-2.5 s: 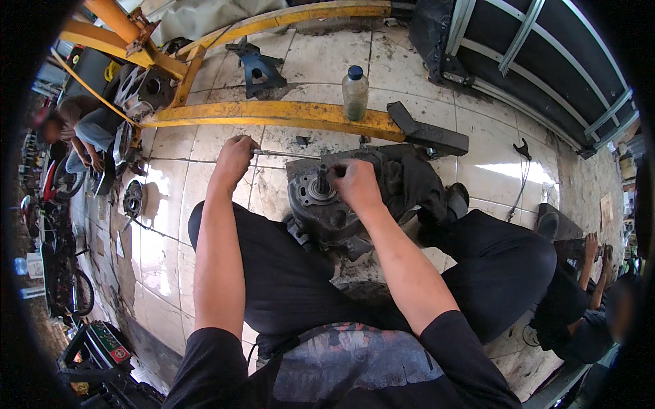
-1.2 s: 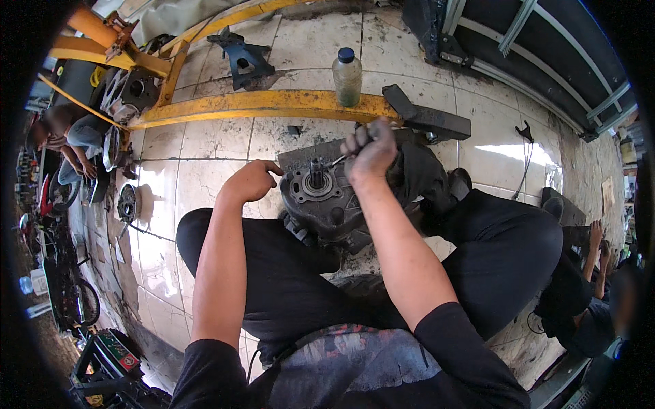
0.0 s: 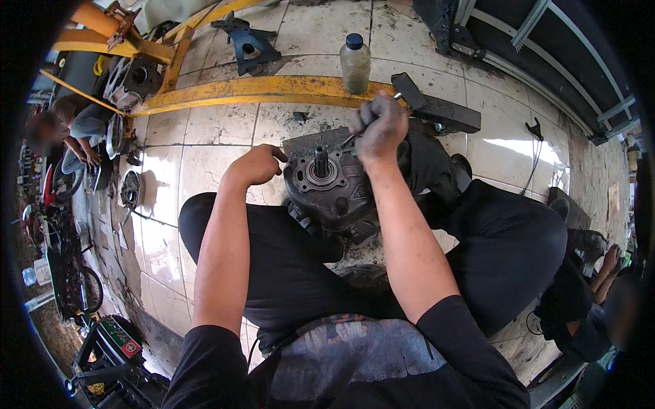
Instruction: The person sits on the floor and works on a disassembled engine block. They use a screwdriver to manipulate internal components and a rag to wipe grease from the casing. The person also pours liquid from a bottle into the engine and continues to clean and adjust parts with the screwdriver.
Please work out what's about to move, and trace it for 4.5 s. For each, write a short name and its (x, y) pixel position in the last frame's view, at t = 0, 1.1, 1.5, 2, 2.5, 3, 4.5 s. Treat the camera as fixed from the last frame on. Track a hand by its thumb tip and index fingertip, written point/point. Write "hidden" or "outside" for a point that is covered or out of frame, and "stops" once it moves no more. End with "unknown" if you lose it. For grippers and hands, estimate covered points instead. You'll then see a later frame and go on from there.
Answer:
long metal screwdriver: (366, 123) (387, 127) (362, 128) (372, 132) (355, 135) (344, 138) (384, 142)
left hand: (276, 171)/(285, 163) (283, 163)/(286, 159) (278, 164)/(284, 158) (280, 168)/(284, 159) (279, 166)/(283, 162) (279, 166)/(283, 158) (332, 157)/(321, 145)
right hand: (378, 92)/(374, 116) (408, 101)/(402, 118) (380, 98)/(373, 123) (389, 106)/(382, 123) (360, 109)/(353, 126) (345, 111)/(342, 129) (414, 112)/(412, 134)

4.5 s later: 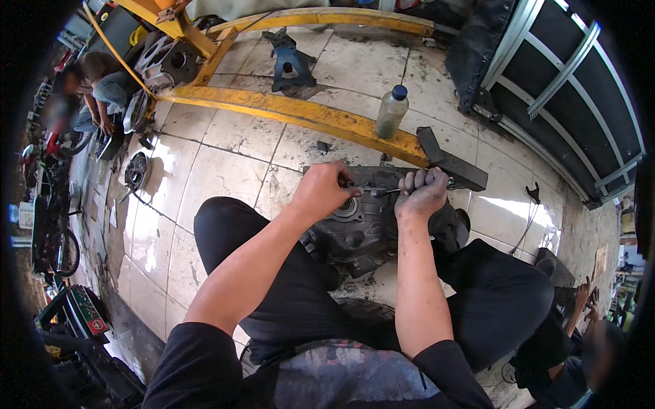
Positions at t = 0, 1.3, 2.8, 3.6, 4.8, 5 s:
long metal screwdriver: (405, 188) (384, 185) (384, 181) (389, 177) (364, 237) (378, 227)
left hand: (356, 193)/(347, 179) (289, 184)/(293, 176) (306, 180)/(310, 175) (316, 179)/(323, 175) (361, 216)/(371, 221) (350, 227)/(345, 222)
right hand: (437, 166)/(431, 185) (399, 165)/(391, 187) (401, 156)/(390, 175) (408, 153)/(402, 174) (368, 251)/(370, 231) (383, 240)/(381, 229)

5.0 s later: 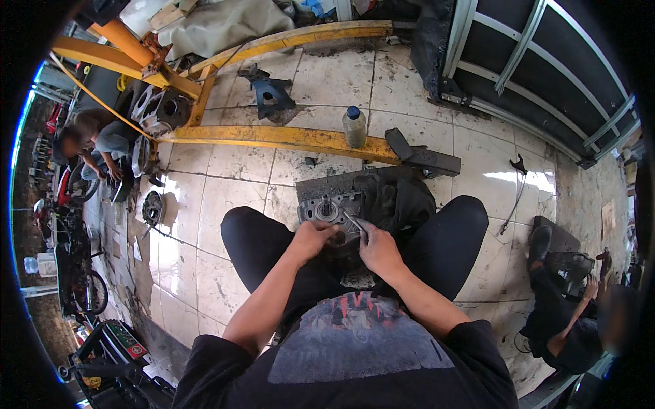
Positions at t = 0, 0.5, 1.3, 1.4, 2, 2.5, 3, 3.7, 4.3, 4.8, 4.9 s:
long metal screwdriver: (357, 225) (349, 220) (348, 222) (355, 210) (347, 217) (350, 222) (344, 217) (343, 216) (332, 218) (343, 191) (338, 192)
left hand: (336, 229)/(333, 225) (321, 217)/(320, 207) (319, 218)/(320, 207) (322, 218)/(321, 205) (330, 214)/(323, 208) (331, 215)/(322, 210) (332, 214)/(323, 211) (332, 215)/(323, 211) (325, 216)/(321, 210) (328, 213)/(323, 203) (326, 213)/(322, 203)
right hand: (362, 235)/(360, 227) (356, 231)/(356, 227) (356, 232)/(356, 229) (361, 225)/(360, 220) (354, 227)/(354, 225) (355, 237)/(355, 233) (352, 231)/(352, 230) (349, 230)/(350, 231) (340, 232)/(339, 231) (336, 203)/(341, 198) (334, 204)/(339, 198)

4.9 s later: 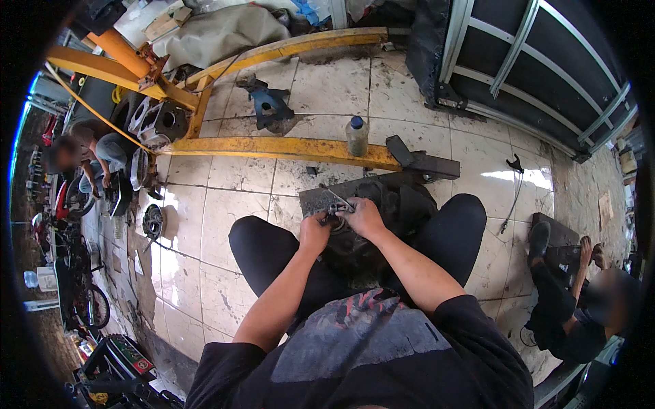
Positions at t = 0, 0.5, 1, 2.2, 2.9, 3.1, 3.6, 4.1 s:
long metal screwdriver: (343, 201) (339, 202) (338, 202) (355, 222) (360, 223) (349, 227) (352, 232) (352, 234)
right hand: (339, 214)/(343, 207) (342, 210)/(345, 207) (339, 209)/(343, 205) (360, 231)/(360, 232) (361, 232)/(362, 234) (354, 238)/(355, 239) (356, 238)/(355, 234) (356, 238)/(351, 230)

